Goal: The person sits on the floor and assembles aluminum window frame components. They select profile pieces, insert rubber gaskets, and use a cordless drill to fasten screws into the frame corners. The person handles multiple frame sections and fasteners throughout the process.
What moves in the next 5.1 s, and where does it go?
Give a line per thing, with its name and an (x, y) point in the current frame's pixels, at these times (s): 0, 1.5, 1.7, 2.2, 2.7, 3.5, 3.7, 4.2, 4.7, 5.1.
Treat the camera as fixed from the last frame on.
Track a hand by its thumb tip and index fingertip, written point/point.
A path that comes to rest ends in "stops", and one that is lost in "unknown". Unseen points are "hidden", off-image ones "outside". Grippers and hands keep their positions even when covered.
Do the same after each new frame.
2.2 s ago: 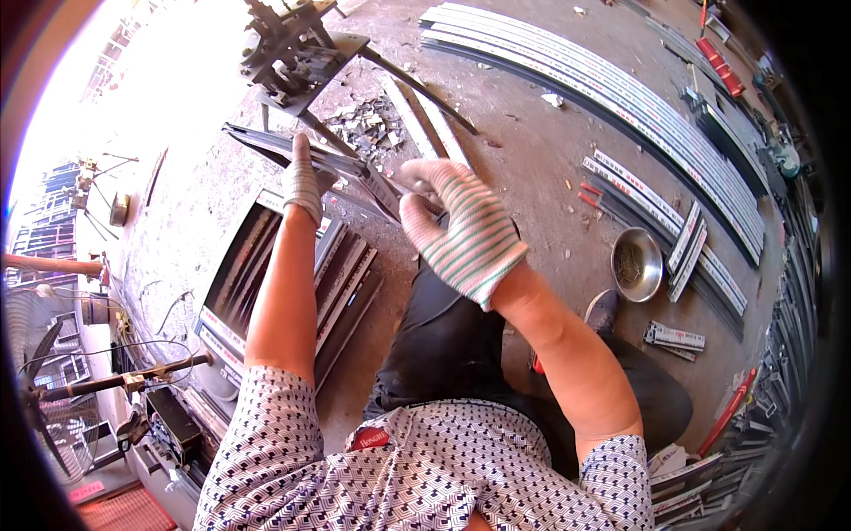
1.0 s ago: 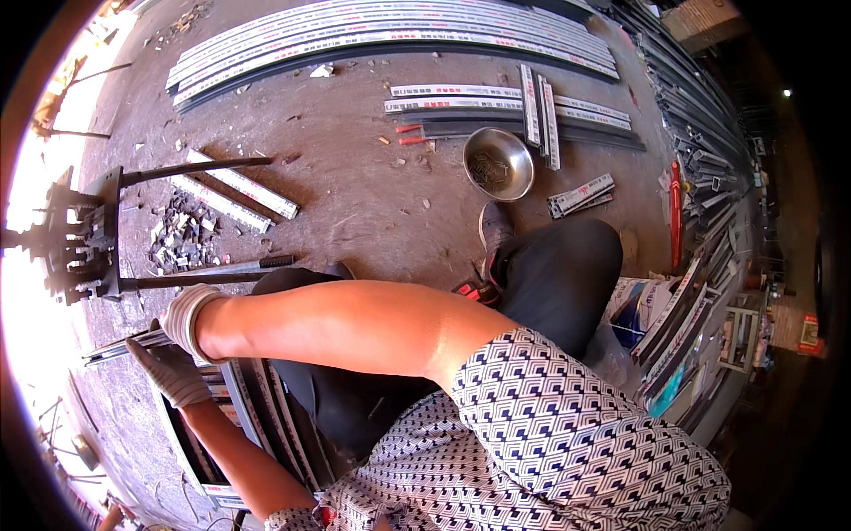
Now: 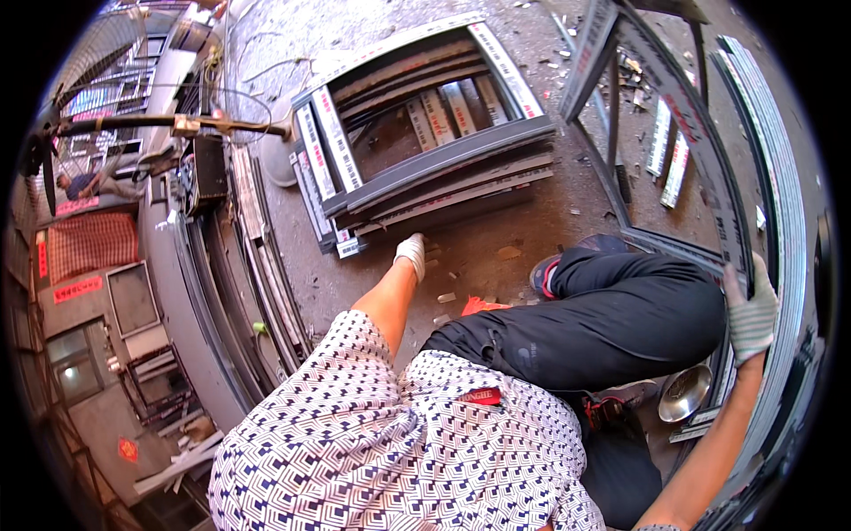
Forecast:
dark aluminum window frame with printed tape: (672, 146) (710, 197) (715, 210) (719, 222) (708, 214) (713, 228) (719, 242) (721, 261) (713, 260) (707, 257)
large stack of aluminum window frames: (419, 133) (428, 139) (426, 133) (438, 119) (429, 92) (512, 40) (543, 49) (558, 31) (549, 14) (540, 12)
left hand: (418, 234)/(430, 238) (321, 201)/(343, 205) (315, 195)/(338, 199) (314, 176)/(329, 183) (321, 136)/(334, 135) (462, 14)/(465, 34) (513, 4)/(487, 25) outside/(526, 11) (535, 26)/(536, 38) (515, 38)/(479, 25)
right hand: (733, 268)/(741, 252) (749, 359)/(768, 341) (744, 376)/(761, 359) (733, 382)/(747, 366) (732, 369)/(743, 352) (724, 386)/(739, 370) (722, 398)/(737, 384) (716, 410)/(728, 398) (710, 408)/(723, 396) (708, 404)/(723, 391)

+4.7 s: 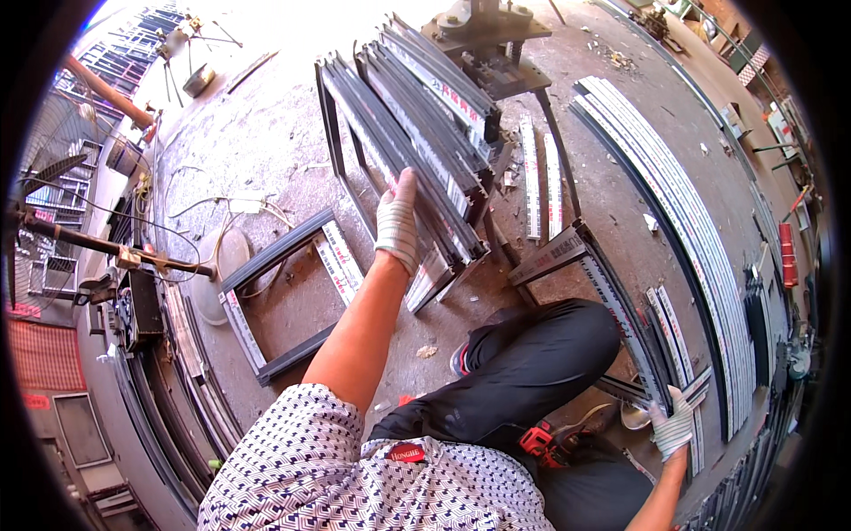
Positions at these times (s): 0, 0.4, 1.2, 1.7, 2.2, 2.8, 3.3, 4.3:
dark aluminum window frame with printed tape: (605, 299) (596, 301) (594, 312) (599, 296) (609, 291) (614, 287) (635, 289) (649, 290)
large stack of aluminum window frames: (419, 153) (407, 155) (430, 152) (420, 148) (423, 155) (432, 182) stops
pair of small aluminum window frames: (290, 296) (290, 296) (290, 296) (290, 296) (290, 296) (290, 296) (305, 298) (308, 296)
left hand: (408, 173)/(411, 178) (392, 191)/(364, 179) (466, 237)/(449, 188) (482, 232)/(439, 182) (470, 245)/(445, 192) (344, 304)/(338, 308) (304, 346)/(317, 353) (299, 340)/(308, 345)
right hand: (653, 405)/(661, 389) (648, 404)/(658, 387) (648, 409)/(657, 389) (652, 405)/(662, 387) (658, 401)/(667, 385) (668, 402)/(678, 387) (681, 404)/(700, 389) (683, 404)/(705, 390)

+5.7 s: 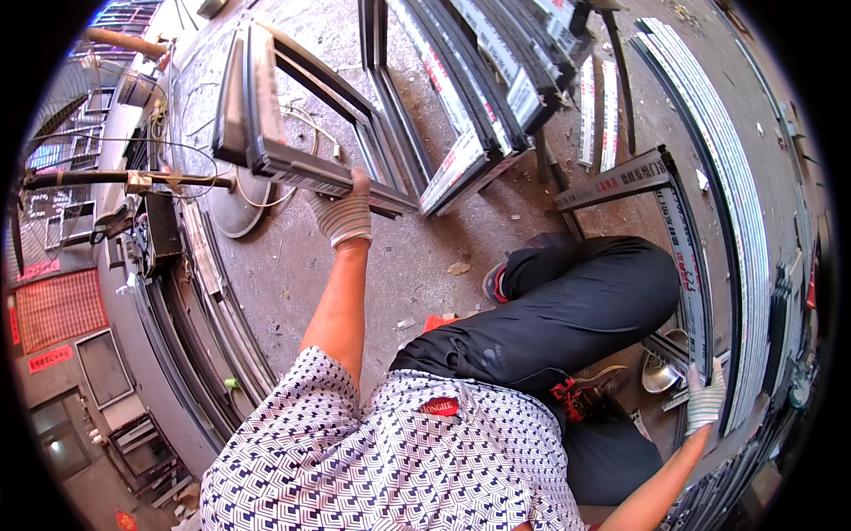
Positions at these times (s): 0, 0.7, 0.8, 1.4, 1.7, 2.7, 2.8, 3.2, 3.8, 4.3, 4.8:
dark aluminum window frame with printed tape: (665, 239) (656, 250) (656, 257) (655, 261) (654, 269) (640, 266) (641, 263) (644, 260) (644, 251) (658, 250) (674, 252)
large stack of aluminum window frames: (472, 86) (472, 86) (472, 86) (472, 86) (472, 86) (472, 86) (472, 86) (472, 86) (478, 61) (451, 83) (441, 97)
pair of small aluminum window frames: (306, 126) (386, 102) (399, 105) (434, 115) (441, 112) (472, 120) (470, 128) (470, 128) (470, 128) (470, 128) (405, 126)
left hand: (358, 170)/(323, 172) (416, 176)/(381, 150) (415, 190)/(398, 160) (416, 187)/(406, 153) (417, 192)/(408, 153) (421, 201)/(412, 178) (403, 209)/(398, 184) outside outside outside outside

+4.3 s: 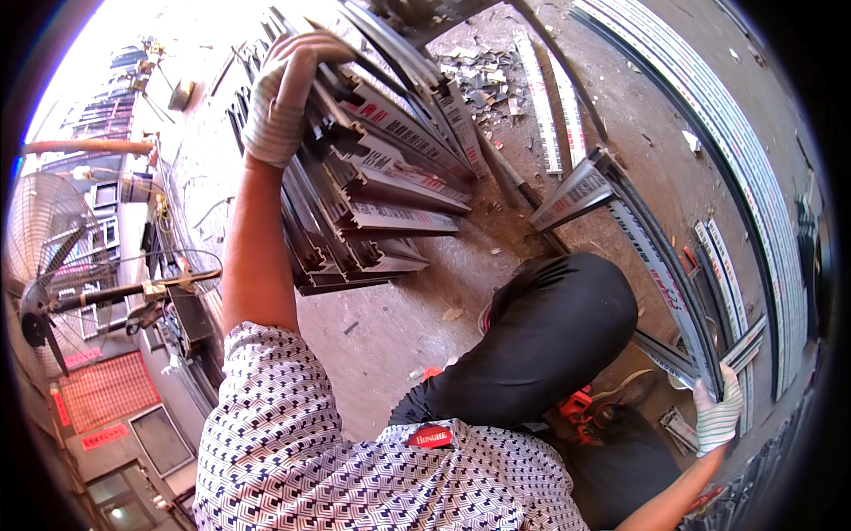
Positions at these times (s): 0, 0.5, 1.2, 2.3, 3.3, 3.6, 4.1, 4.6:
dark aluminum window frame with printed tape: (645, 252) (671, 245) (679, 239) (664, 250) (649, 258) stops
large stack of aluminum window frames: (359, 166) (359, 184) (361, 195) (353, 186) (354, 179) (359, 181) (362, 182) (356, 177)
pair of small aluminum window frames: (308, 265) (295, 256) (291, 271) (283, 259) (288, 255) (291, 253) stops
aluminum window frame with white printed tape: (432, 93) (432, 93) (432, 93) (432, 93) (404, 60) (412, 65) (441, 85) (422, 70)
left hand: (306, 50)/(345, 56) (310, 58)/(339, 65) (306, 91)/(320, 93) (302, 83)/(321, 87) (311, 84)/(327, 91) (314, 83)/(326, 90) (320, 75)/(337, 86) (319, 75)/(330, 80)
right hand: (701, 385)/(715, 365) (713, 388)/(725, 369) (716, 384)/(729, 368) (700, 396)/(724, 354) (436, 90)/(471, 66) (453, 91)/(482, 76) (488, 66)/(515, 70) (501, 84)/(535, 79)

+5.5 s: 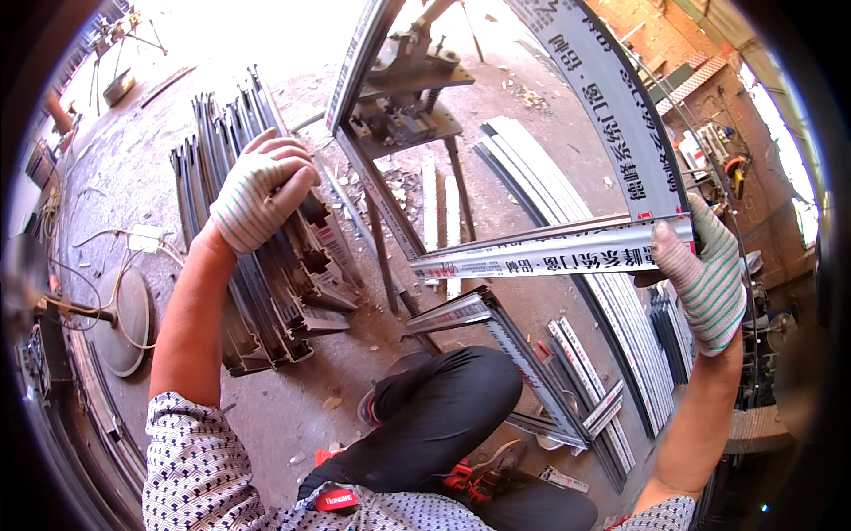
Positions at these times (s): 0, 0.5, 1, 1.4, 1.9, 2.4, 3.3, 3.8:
dark aluminum window frame with printed tape: (512, 352) (512, 352) (512, 352) (512, 352) (512, 352) (512, 352) (512, 352) (496, 357)
large stack of aluminum window frames: (279, 239) (287, 245) (328, 222) stops
pair of small aluminum window frames: (233, 305) (242, 311) (283, 298) (296, 318) (286, 284) (275, 278) (314, 292) (314, 292)
aluminum window frame with white printed tape: (505, 139) (597, 208) (644, 281) (658, 311) (651, 347) (644, 360) (618, 350) (566, 349)
left hand: (307, 175)/(308, 185) (332, 155)/(332, 162) (409, 128)/(402, 129) (348, 167)/(354, 136) (321, 342)/(266, 282) (310, 309)/(284, 273) (326, 356)/(320, 336) (461, 292)/(461, 279)
right hand: (654, 224)/(649, 202) (784, 279)/(778, 217) unknown

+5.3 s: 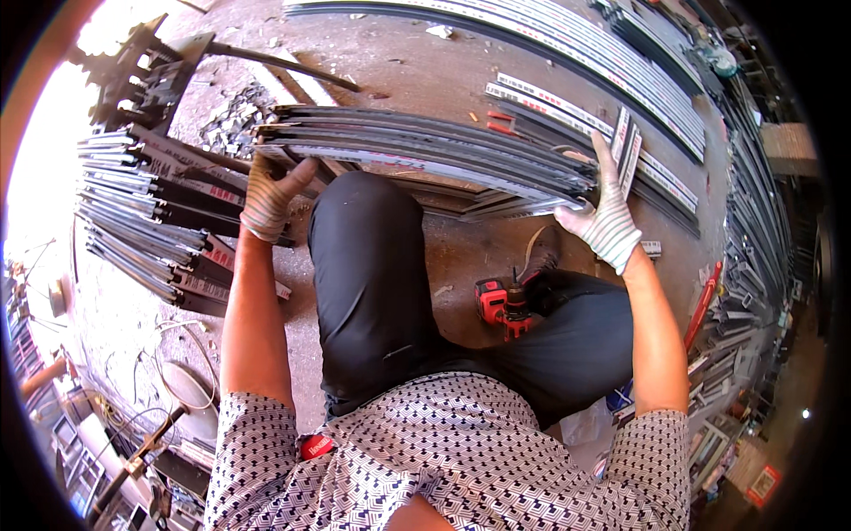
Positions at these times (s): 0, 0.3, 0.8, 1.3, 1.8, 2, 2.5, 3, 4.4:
dark aluminum window frame with printed tape: (419, 166) (421, 167) (426, 172) (429, 169) (430, 168) (429, 170) (425, 173) (429, 163) (176, 362)
aluminum window frame with white printed tape: (425, 130) (433, 134) (438, 136) (444, 133) (445, 132) (442, 133) (436, 133) (431, 128) (143, 321)
left hand: (315, 162)/(301, 129) (317, 163)/(307, 133) (315, 155)/(308, 138) (309, 153)/(304, 138) (311, 154)/(303, 140) (312, 156)/(303, 140) (320, 157)/(309, 153) (331, 161)/(324, 143) (120, 385)/(108, 369)
right hand: (560, 212)/(596, 134) (546, 213)/(581, 146) (539, 206)/(572, 155) (538, 201)/(577, 150) (540, 199)/(576, 150) (540, 200)/(575, 150) (541, 201)/(575, 154) (561, 191)/(581, 140) (304, 294)/(266, 208)

